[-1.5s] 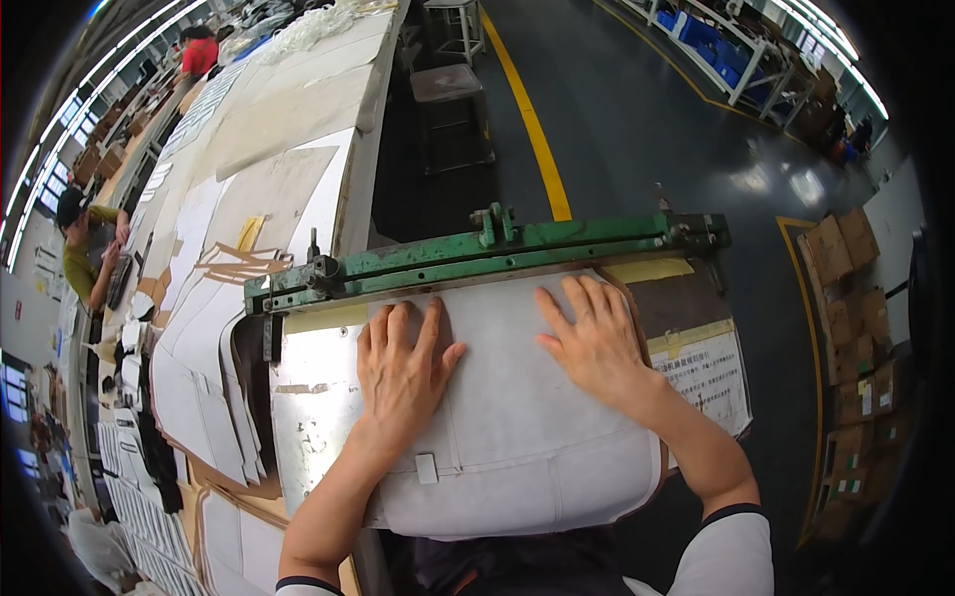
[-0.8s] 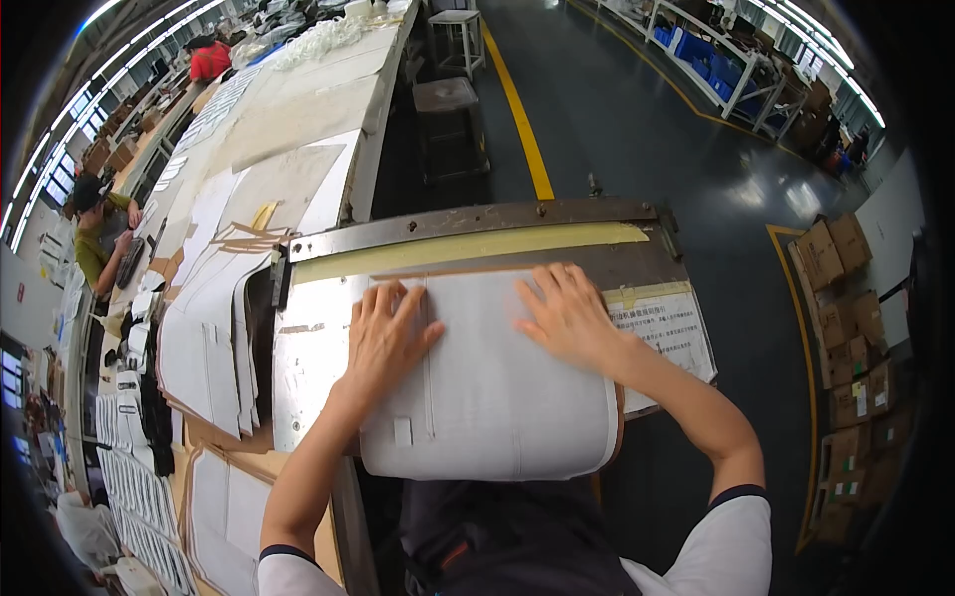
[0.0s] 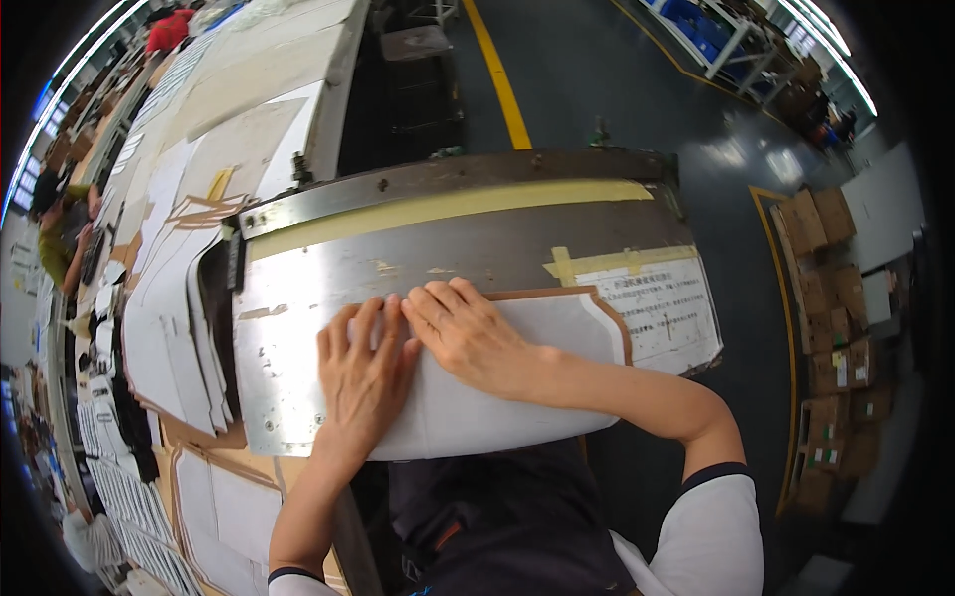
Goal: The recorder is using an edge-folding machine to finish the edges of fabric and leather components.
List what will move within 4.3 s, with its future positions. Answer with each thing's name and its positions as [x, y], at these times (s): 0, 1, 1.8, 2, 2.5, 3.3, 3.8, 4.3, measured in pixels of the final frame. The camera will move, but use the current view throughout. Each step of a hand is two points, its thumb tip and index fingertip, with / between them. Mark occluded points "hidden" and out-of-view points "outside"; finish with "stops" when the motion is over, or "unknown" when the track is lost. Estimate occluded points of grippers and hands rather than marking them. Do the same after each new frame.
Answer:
white fabric panel with brown leather trim: [485, 399] [551, 420] [477, 318] [484, 310] [483, 326] [484, 326] [489, 319] [493, 315]
left hand: [407, 347]/[394, 300] [437, 376]/[436, 349] [485, 547]/[502, 521] [435, 313]/[441, 281] [455, 257]/[444, 217] [450, 243]/[435, 199] [445, 248]/[432, 202] [442, 248]/[425, 203]
right hand: [444, 339]/[426, 302] [692, 419]/[700, 403] [442, 268]/[438, 242] [477, 260]/[476, 213] [487, 275]/[481, 224] [488, 247]/[487, 200] [508, 235]/[514, 192] [507, 245]/[525, 199]

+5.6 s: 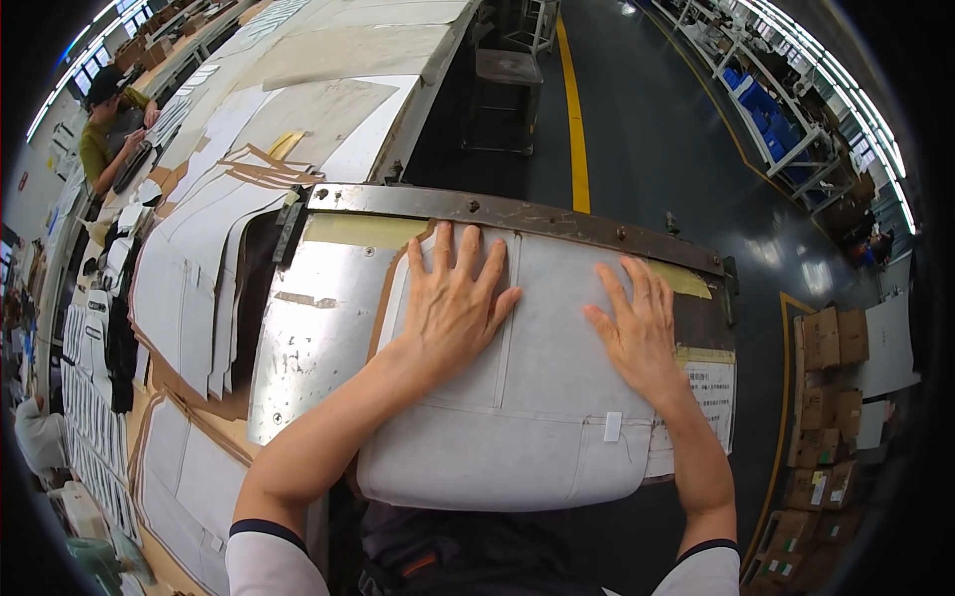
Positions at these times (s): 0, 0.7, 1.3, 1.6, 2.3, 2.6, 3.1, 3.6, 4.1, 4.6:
white fabric panel with brown leather trim: [515, 372] [518, 370] [518, 374] [516, 377] [507, 428] [508, 443] [508, 446] [511, 441] [521, 444] [524, 447]
left hand: [511, 291]/[497, 242] [510, 297]/[502, 248] [509, 301]/[502, 252] [509, 304]/[502, 255] [484, 370]/[485, 330] [482, 394]/[501, 354] [502, 384]/[524, 350] [493, 396]/[526, 357] [507, 402]/[543, 363] [524, 410]/[560, 368]
right hand: [588, 312]/[604, 269] [582, 315]/[601, 271] [587, 317]/[602, 275] [584, 318]/[600, 278] [589, 406]/[607, 365] [577, 399]/[586, 373] [562, 383]/[558, 365] [582, 399]/[581, 376] [592, 402]/[594, 388] [590, 405]/[593, 387]

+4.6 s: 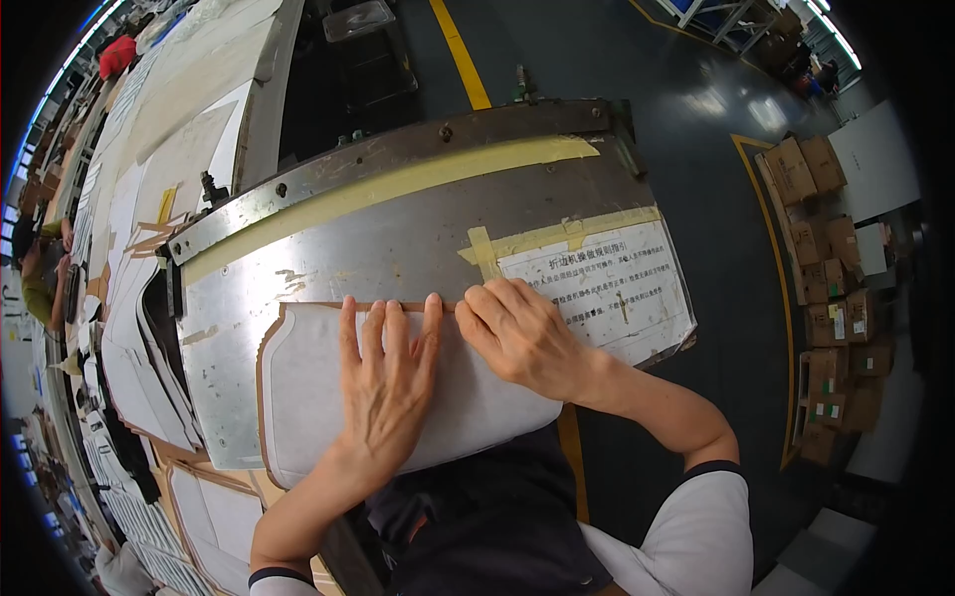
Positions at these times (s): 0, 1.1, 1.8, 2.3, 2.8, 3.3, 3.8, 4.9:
white fabric panel with brown leather trim: [418, 395] [420, 402] [391, 415] [377, 420] [372, 419] [377, 418] [378, 416] [389, 415]
left hand: [410, 356]/[422, 301] [435, 363]/[456, 319] [321, 363]/[309, 330] [314, 381]/[292, 347] [312, 382]/[289, 348] [303, 383]/[286, 346] [297, 374]/[285, 329] [312, 383]/[317, 328]
right hand: [483, 325]/[469, 307] [476, 337]/[460, 303] [333, 319]/[328, 310] [314, 336]/[301, 332] [318, 343]/[296, 331] [316, 346]/[291, 333] [339, 335]/[320, 332] [376, 339]/[360, 324]

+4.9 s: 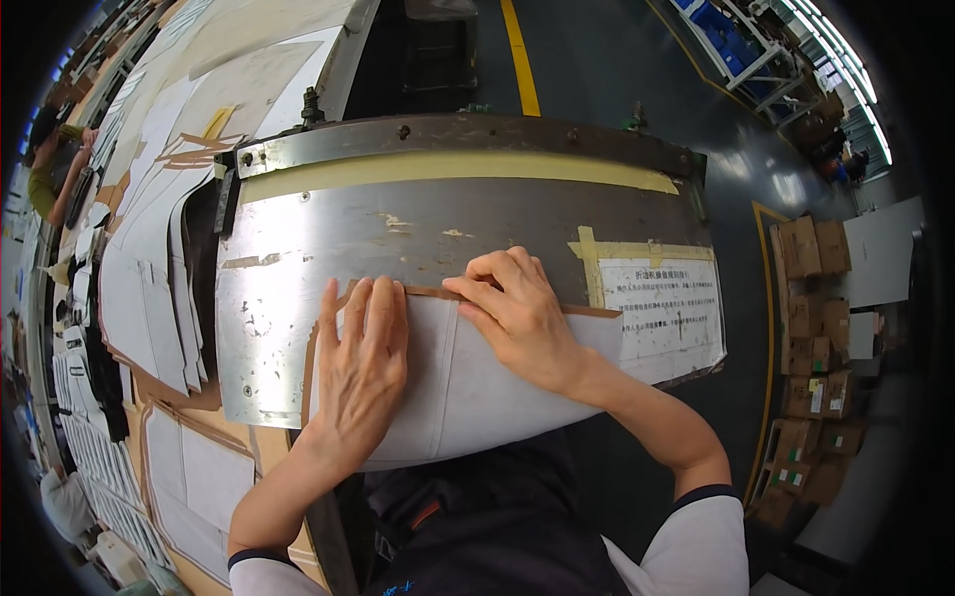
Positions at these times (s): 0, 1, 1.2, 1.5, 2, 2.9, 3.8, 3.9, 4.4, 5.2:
white fabric panel with brown leather trim: [463, 387] [458, 388] [453, 386] [454, 380] [462, 380] [458, 390] [463, 394] [460, 397] [454, 400] [420, 405]
left hand: [375, 341]/[405, 283] [387, 345]/[420, 295] [387, 342]/[411, 288] [387, 339]/[417, 287] [382, 341]/[427, 289] [389, 341]/[425, 292] [393, 343]/[447, 290] [397, 340]/[445, 286] [278, 413]/[242, 394] [269, 408]/[264, 400]
right hand: [465, 307]/[455, 288] [452, 296]/[450, 292] [452, 295]/[452, 293] [455, 297]/[453, 294] [455, 302]/[454, 293] [488, 327]/[475, 303] [487, 326]/[474, 300] [489, 325]/[472, 298] [475, 308]/[461, 278] [438, 303]/[440, 266]

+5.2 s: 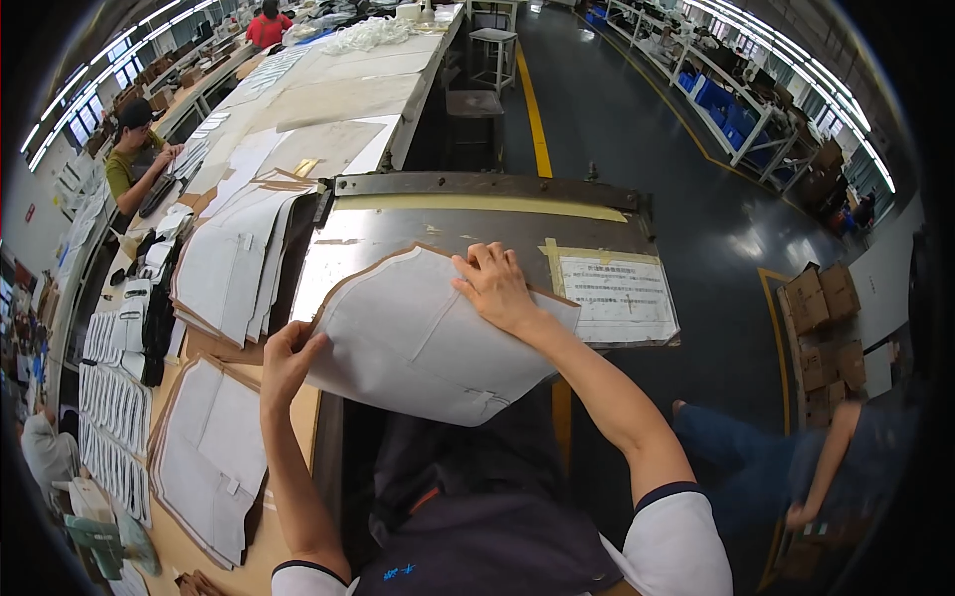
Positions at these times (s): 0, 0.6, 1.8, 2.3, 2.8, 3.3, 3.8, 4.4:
white fabric panel with brown leather trim: [436, 340] [398, 312] [422, 310] [416, 315] [377, 276] [245, 221] [242, 252] [242, 252]
left hand: [324, 337]/[319, 337] [347, 209]/[334, 210] [304, 324]/[299, 318] [301, 348]/[316, 356] [307, 362]/[320, 362] [198, 318]/[208, 316] [261, 425]/[259, 419] [267, 474]/[258, 468]
right hand: [457, 287]/[460, 264] [470, 287]/[492, 278] [580, 359]/[580, 356] [598, 342]/[596, 337] [607, 136]/[602, 118] [297, 121]/[301, 114] [278, 380]/[264, 368] [289, 436]/[267, 420]

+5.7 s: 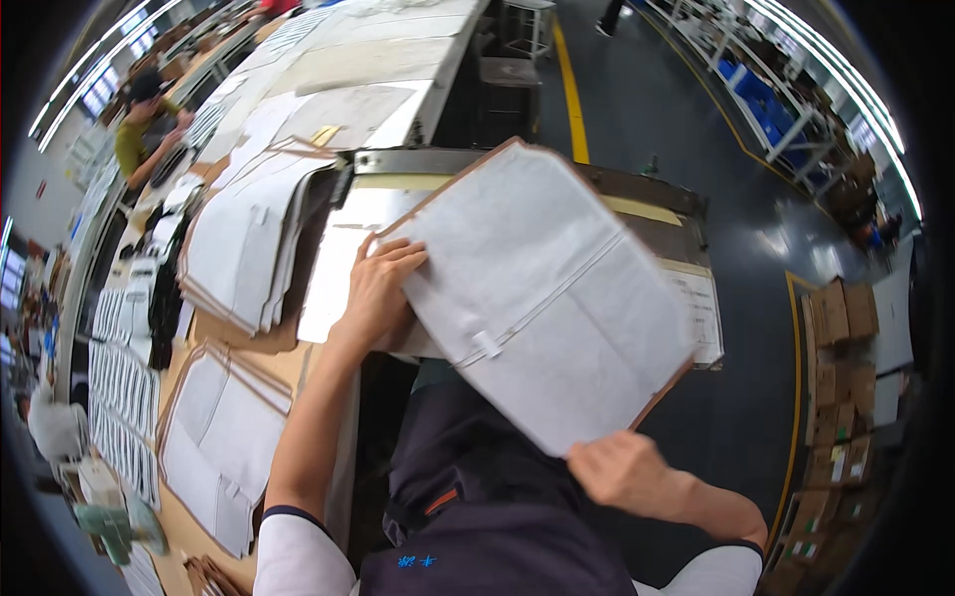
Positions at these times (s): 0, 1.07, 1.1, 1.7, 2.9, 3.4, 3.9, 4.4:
white fabric panel with brown leather trim: [540, 298] [523, 279] [521, 278] [532, 272] [524, 274] [503, 273] [511, 292] [519, 305]
left hand: [395, 275]/[420, 258] [491, 229]/[490, 195] [487, 226]/[485, 193] [494, 208]/[490, 180] [494, 219]/[486, 186] [489, 215]/[478, 185] [517, 211]/[496, 181] [526, 214]/[501, 181]
right hand: [586, 466]/[586, 458] [556, 240]/[554, 209] [551, 236]/[549, 206] [560, 222]/[557, 194] [564, 229]/[572, 198] [560, 228]/[566, 194] [572, 223]/[576, 193] [570, 220]/[575, 191]

